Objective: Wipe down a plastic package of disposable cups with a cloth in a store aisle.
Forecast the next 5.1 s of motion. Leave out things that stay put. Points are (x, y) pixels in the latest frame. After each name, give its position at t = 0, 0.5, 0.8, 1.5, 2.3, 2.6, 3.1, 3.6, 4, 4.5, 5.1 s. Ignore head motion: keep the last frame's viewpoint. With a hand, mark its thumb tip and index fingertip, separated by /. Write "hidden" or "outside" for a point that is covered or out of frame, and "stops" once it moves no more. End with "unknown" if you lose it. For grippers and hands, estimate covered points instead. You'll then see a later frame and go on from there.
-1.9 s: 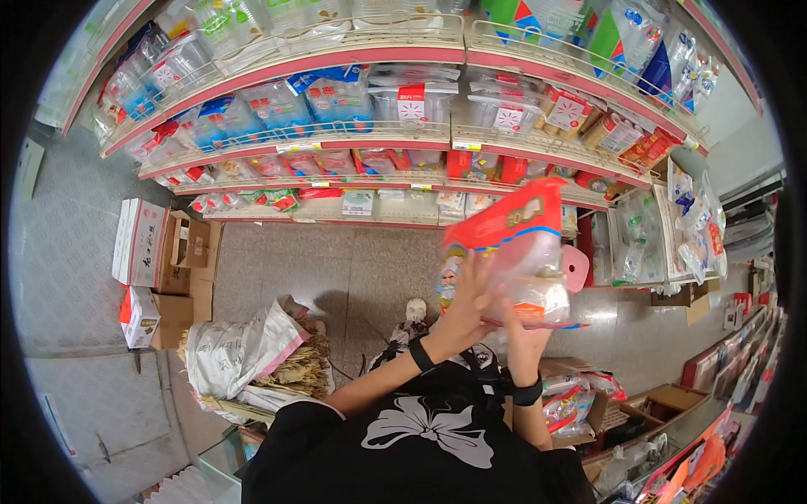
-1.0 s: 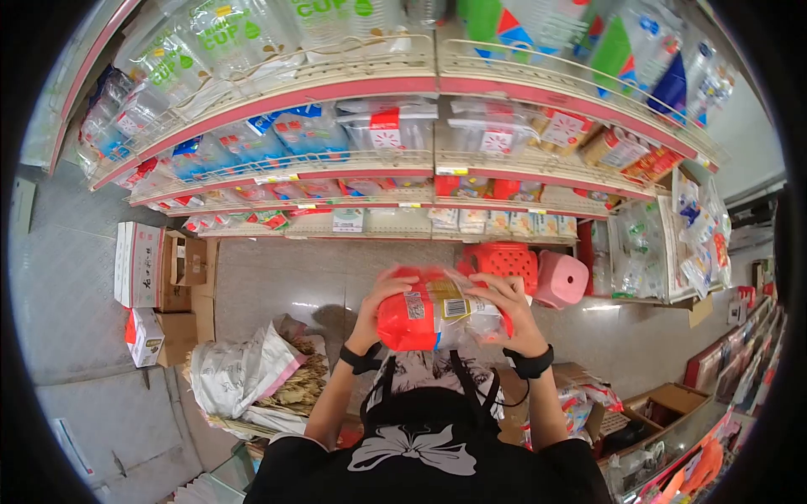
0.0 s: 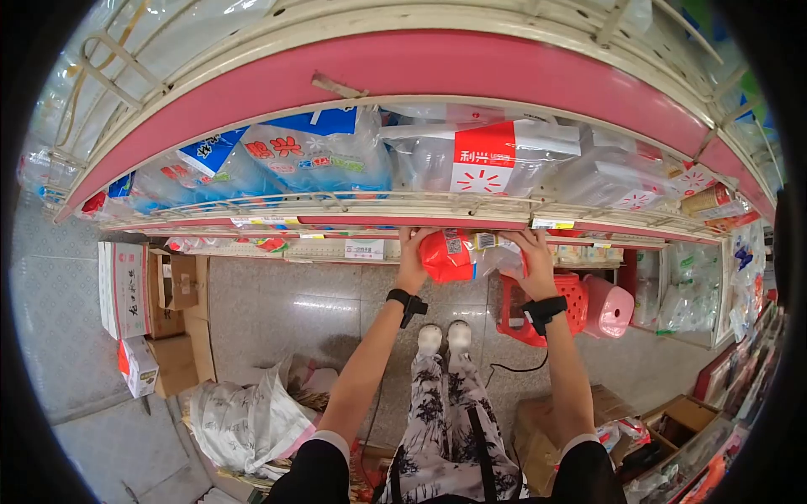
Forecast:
small red and clear cup package: (469, 255) (475, 245) (465, 239) hidden hidden hidden hidden hidden hidden (469, 227) (469, 227)
left hand: (446, 253)/(440, 229) (444, 242)/(440, 223) (434, 238)/(424, 215) (428, 210)/(423, 203) (440, 232)/(438, 224) (434, 239)/(434, 238) (451, 237)/(433, 217) (438, 219)/(437, 212) (450, 219)/(441, 209) (358, 392)/(364, 405) (364, 347)/(358, 328)
right hand: (504, 273)/(501, 236) (505, 258)/(518, 235) (489, 245)/(511, 240) (500, 222)/(509, 207) (485, 229)/(489, 220) (484, 232)/(491, 222) (491, 242)/(505, 231) (495, 231)/(507, 211) (511, 244)/(531, 226) (563, 421)/(568, 415) (573, 372)/(575, 365)

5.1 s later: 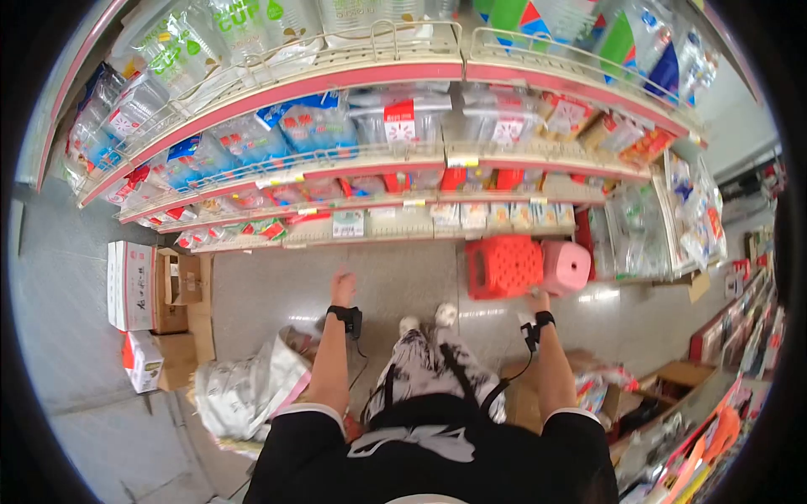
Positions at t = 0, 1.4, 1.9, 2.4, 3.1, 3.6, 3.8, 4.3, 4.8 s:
small red and clear cup package: (414, 180) (428, 229) (460, 256) (457, 260) (464, 257) (474, 258) (480, 257) (482, 261) (549, 260)
left hand: (347, 275)/(343, 265) (392, 173)/(387, 162) (399, 161)/(397, 150) (419, 168)/(416, 151) (427, 173)/(421, 147) (410, 183)/(429, 182) (408, 172)/(428, 179) (425, 189)/(436, 185) (497, 240)/(513, 224)
right hand: (524, 297)/(525, 292) (458, 242)/(464, 225) (481, 259)/(488, 247) (481, 266)/(488, 256) (486, 263)/(492, 254) (488, 266)/(496, 258) (491, 269)/(499, 261) (490, 275)/(499, 267) (555, 271)/(566, 267)

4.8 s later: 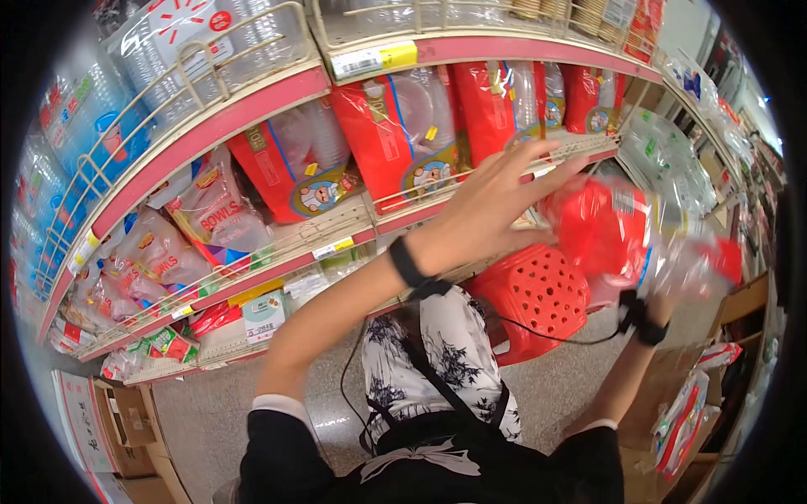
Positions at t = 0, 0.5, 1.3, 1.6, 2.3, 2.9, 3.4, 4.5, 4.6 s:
small red and clear cup package: (637, 239) (618, 102) (572, 106) (556, 110) (556, 103) (562, 114) stops
white cloth: hidden hidden hidden hidden hidden (719, 421) (748, 357) hidden hidden
left hand: (544, 232)/(581, 158) (584, 110)/(582, 80) (560, 95)/(537, 70) (540, 89)/(534, 79) (561, 114)/(559, 86) (289, 326)/(286, 309) (390, 277)/(397, 266) outside outside
right hand: (649, 256)/(660, 240) (622, 127)/(628, 120) (579, 96)/(593, 83) (558, 90)/(570, 77) (576, 112)/(601, 99) unknown

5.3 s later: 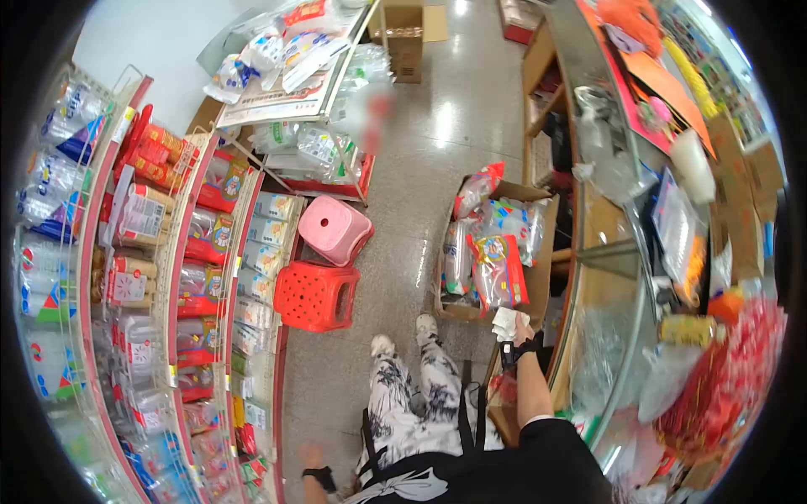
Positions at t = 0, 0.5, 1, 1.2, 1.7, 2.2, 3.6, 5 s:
large red cup and bowl package with chef logo: (497, 270) (497, 268) (511, 265) (474, 291) (306, 388) (353, 314) (290, 344) (272, 413)
white cloth: (507, 324) (491, 308) (515, 313) (523, 328) (352, 370) hidden (302, 349) (253, 389)
red perforated plastic stool: (315, 296) (315, 296) (315, 296) (315, 296) (315, 296) (309, 296) (304, 386) hidden
left hand: (322, 445)/(317, 436) (331, 412)/(331, 401) (344, 358)/(343, 342) (361, 339)/(359, 318) (272, 384)/(262, 375) (298, 313)/(292, 317) (275, 368)/(267, 360) (288, 439)/(281, 426)
right hand: (518, 313)/(513, 314) (503, 286)/(492, 293) (523, 284)/(536, 277) (505, 304)/(515, 278) (343, 378)/(326, 347) (357, 318)/(376, 288) (299, 351)/(293, 339) (256, 396)/(254, 382)

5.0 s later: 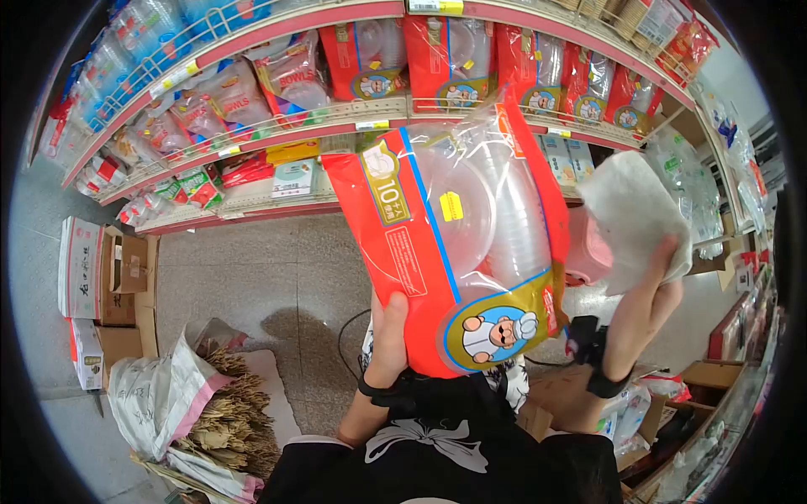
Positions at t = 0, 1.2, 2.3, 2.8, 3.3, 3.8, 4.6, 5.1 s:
large red cup and bowl package with chef logo: (451, 239) (425, 231) (458, 240) (436, 231) (454, 243) (438, 238) (430, 237) (442, 237)
white cloth: (634, 217) (412, 292) (471, 257) (461, 328) (543, 167) (500, 252) (591, 183) (465, 262)
left hand: (400, 296)/(402, 261) (356, 267)/(375, 246) (380, 266)/(398, 246) (354, 259)/(380, 240) (370, 266)/(391, 245) (352, 261)/(382, 245) (341, 270)/(370, 248) (367, 268)/(379, 242)
right hand: (663, 240)/(646, 220) (425, 341)/(390, 303) (485, 304)/(449, 258) (479, 357)/(446, 342) (559, 195)/(548, 147) (501, 291)/(477, 245) (608, 206)/(592, 168) (474, 311)/(433, 270)

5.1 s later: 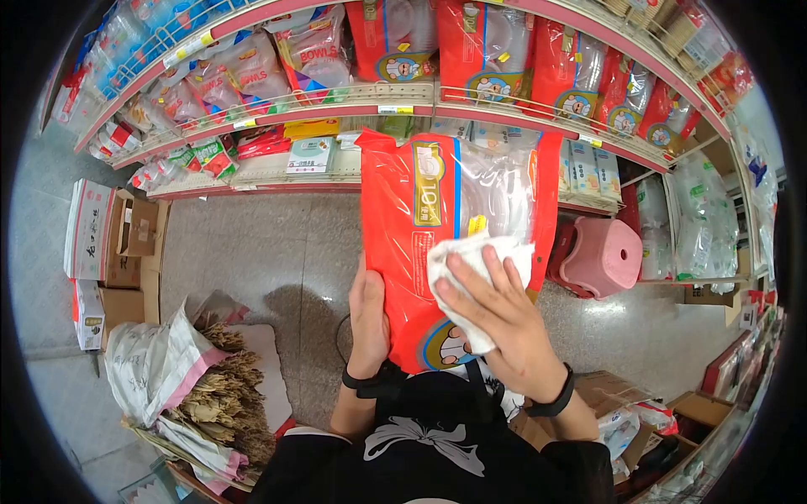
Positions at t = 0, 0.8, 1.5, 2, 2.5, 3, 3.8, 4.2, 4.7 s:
large red cup and bowl package with chef logo: (456, 246) (478, 255) (473, 249) (431, 240) (446, 244) (421, 224) (434, 243) (426, 233) (447, 249)
white cloth: (477, 280) (538, 202) (452, 309) (471, 322) (479, 256) (450, 334) (505, 240) (491, 307) (624, 242)
left hand: (371, 271)/(387, 242) (412, 282)/(412, 246) (402, 277)/(403, 244) (350, 269)/(370, 244) (366, 275)/(382, 245) (330, 262)/(362, 240) (343, 269)/(369, 244) (327, 263)/(359, 241) (353, 276)/(374, 247)
right hand: (479, 332)/(441, 287) (547, 246)/(553, 178) (459, 359)/(420, 321) (533, 332)/(504, 313) (490, 305)/(450, 245) (457, 370)/(421, 343) (515, 291)/(490, 230) (492, 351)/(473, 320) (646, 266)/(634, 242)

